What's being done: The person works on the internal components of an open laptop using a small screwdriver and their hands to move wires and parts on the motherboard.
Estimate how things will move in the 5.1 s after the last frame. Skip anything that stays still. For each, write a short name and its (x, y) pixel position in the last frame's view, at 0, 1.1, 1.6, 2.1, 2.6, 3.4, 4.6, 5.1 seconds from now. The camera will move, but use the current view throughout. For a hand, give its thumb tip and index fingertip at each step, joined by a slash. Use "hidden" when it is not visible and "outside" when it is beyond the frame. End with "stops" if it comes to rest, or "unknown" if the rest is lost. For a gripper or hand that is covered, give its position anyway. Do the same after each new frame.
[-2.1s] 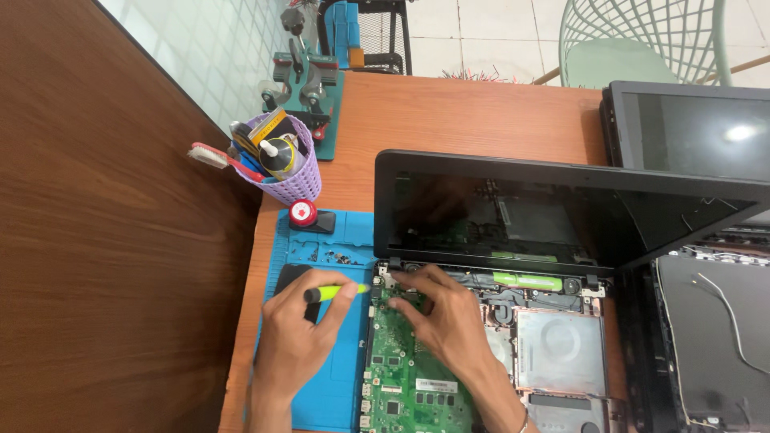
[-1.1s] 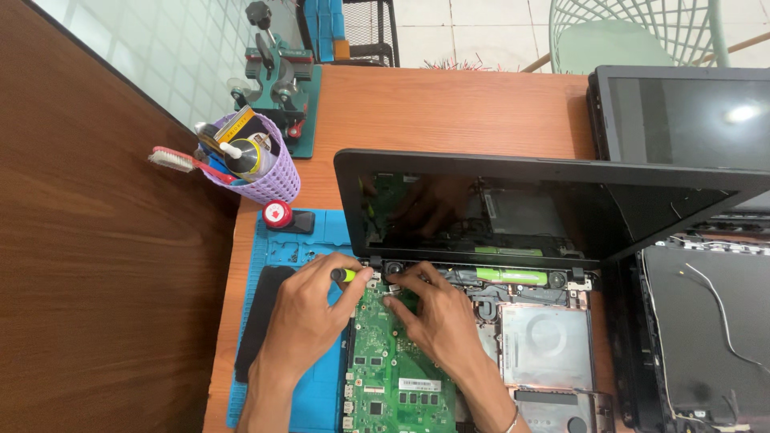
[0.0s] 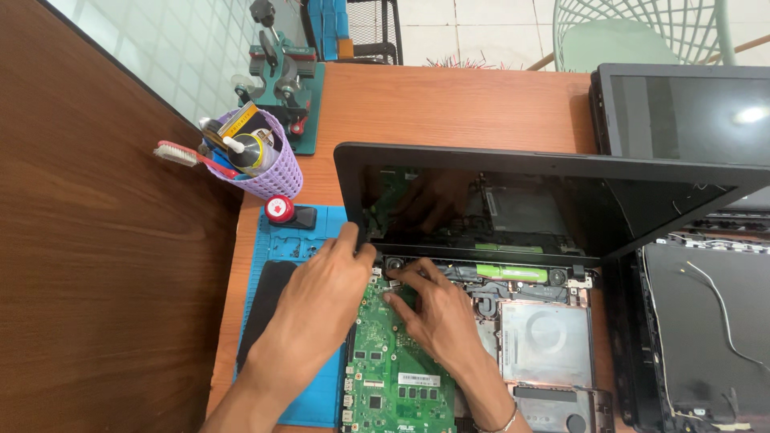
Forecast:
small lime-green screwdriver: hidden (330, 284) (275, 288) (266, 281) (257, 282) (254, 274) (288, 306) (310, 308)
left hand: (343, 285)/(356, 266) (332, 295)/(325, 281) (272, 295)/(268, 288) (264, 289)/(262, 279) (255, 287)/(252, 281) (253, 280)/(250, 273) (271, 314)/(274, 310) (294, 316)/(294, 312)
right hand: (387, 297)/(392, 278) (381, 297)/(390, 280) (349, 289)/(353, 271) (317, 286)/(311, 250) (315, 283)/(313, 249) (313, 283)/(313, 248) (334, 289)/(335, 281) (357, 296)/(353, 285)

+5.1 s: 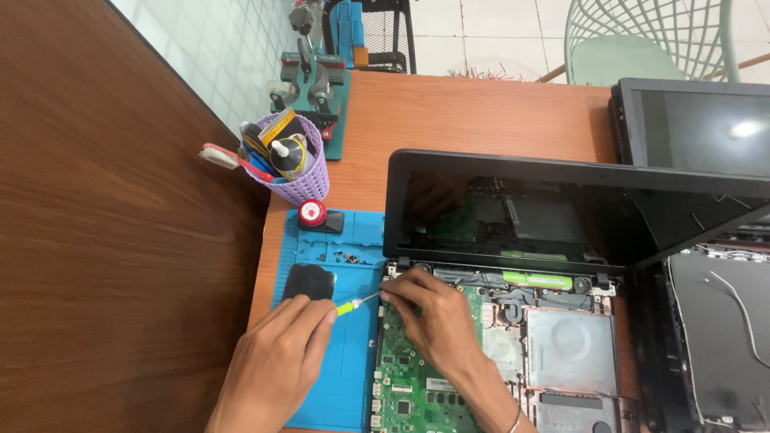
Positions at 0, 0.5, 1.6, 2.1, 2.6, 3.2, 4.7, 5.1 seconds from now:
small lime-green screwdriver: (344, 309) (359, 306) (365, 300) (366, 298) (374, 286) hidden hidden hidden
left hand: (329, 316)/(327, 313) (346, 313)/(341, 312) (353, 308)/(347, 307) (356, 308)/(350, 303) (369, 296)/(357, 295) (389, 282)/(378, 285) (386, 295)/(387, 280) (387, 293)/(384, 281)
right hand: (387, 298)/(383, 287) (395, 295)/(393, 284) (406, 292)/(399, 281) (407, 291)/(398, 280) (406, 300)/(414, 275) (410, 305)/(418, 277) (416, 310)/(421, 278) (417, 309)/(420, 277)

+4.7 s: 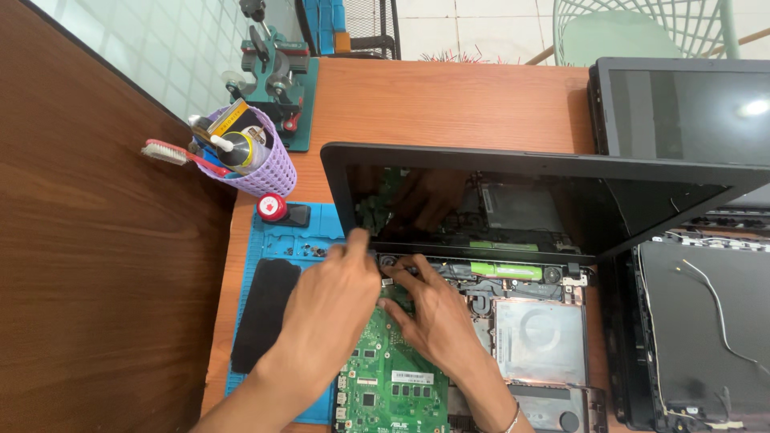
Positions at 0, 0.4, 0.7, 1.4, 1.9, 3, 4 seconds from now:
left hand: (349, 292)/(350, 277) (350, 290)/(346, 278) (347, 286)/(344, 271) (348, 290)/(350, 273) (355, 289)/(358, 274) (346, 290)/(350, 269) (364, 287)/(363, 280)

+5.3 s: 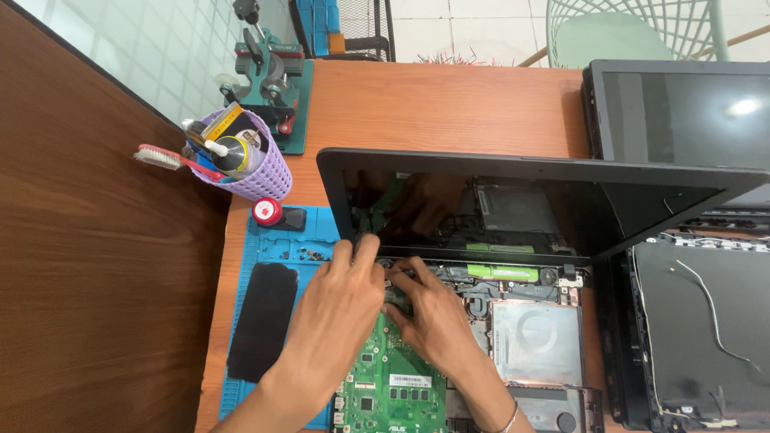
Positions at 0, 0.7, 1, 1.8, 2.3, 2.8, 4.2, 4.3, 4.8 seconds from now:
left hand: (357, 294)/(358, 282) (347, 294)/(351, 277) (346, 294)/(355, 274) (339, 301)/(350, 282) (343, 297)/(351, 284) (350, 302)/(358, 275) (338, 299)/(350, 276) (339, 305)/(354, 277) (356, 285)/(344, 280)

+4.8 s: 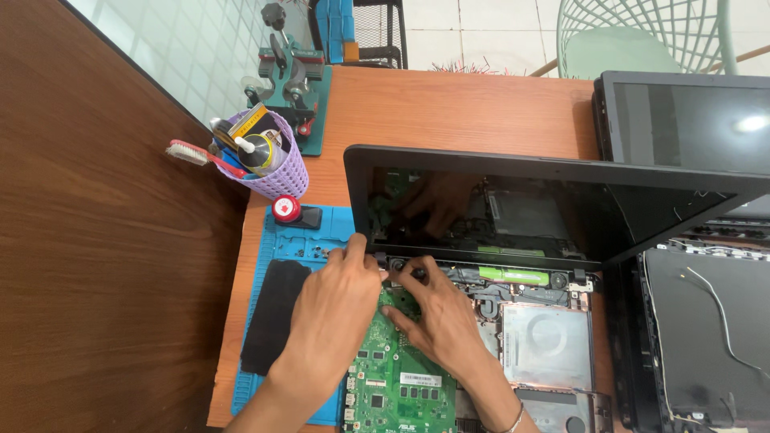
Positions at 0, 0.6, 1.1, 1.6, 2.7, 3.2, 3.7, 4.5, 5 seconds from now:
small lime-green screwdriver: hidden hidden (343, 279) (264, 292) (251, 277) (257, 278) (243, 275) (244, 275) (255, 289)
left hand: (368, 280)/(356, 275) (371, 282)/(361, 273) (347, 287)/(329, 283) (265, 298)/(258, 287) (250, 284)/(247, 276) (257, 281)/(253, 273) (240, 279)/(239, 273) (241, 281)/(240, 274) (245, 296)/(246, 286)
right hand: (385, 313)/(391, 276) (386, 312)/(391, 277) (385, 310)/(389, 275) (361, 300)/(359, 275) (327, 283)/(319, 244) (317, 282)/(307, 245) (319, 282)/(307, 245) (314, 281)/(306, 245) (306, 273)/(308, 255)

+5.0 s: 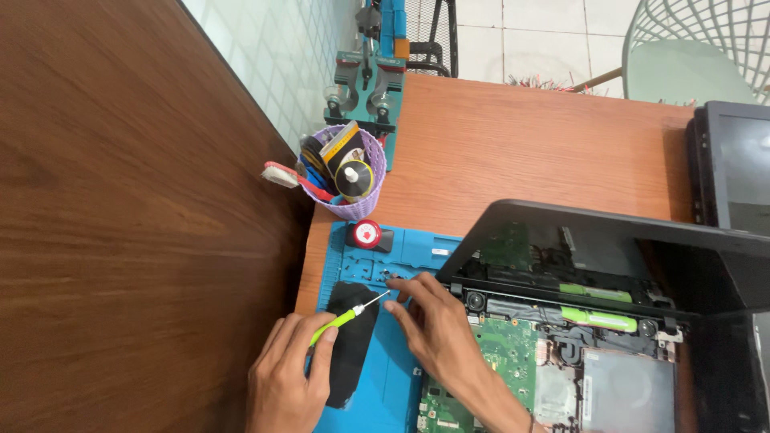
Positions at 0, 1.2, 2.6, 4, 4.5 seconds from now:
small lime-green screwdriver: (339, 321) (423, 375) (447, 338) hidden hidden
left hand: (329, 328)/(329, 316) (415, 390)/(411, 369) (447, 344)/(429, 346) (440, 342)/(442, 326) (433, 340)/(436, 322)
right hand: (389, 306)/(390, 285) (463, 357)/(456, 340) (471, 352)/(470, 325) stops

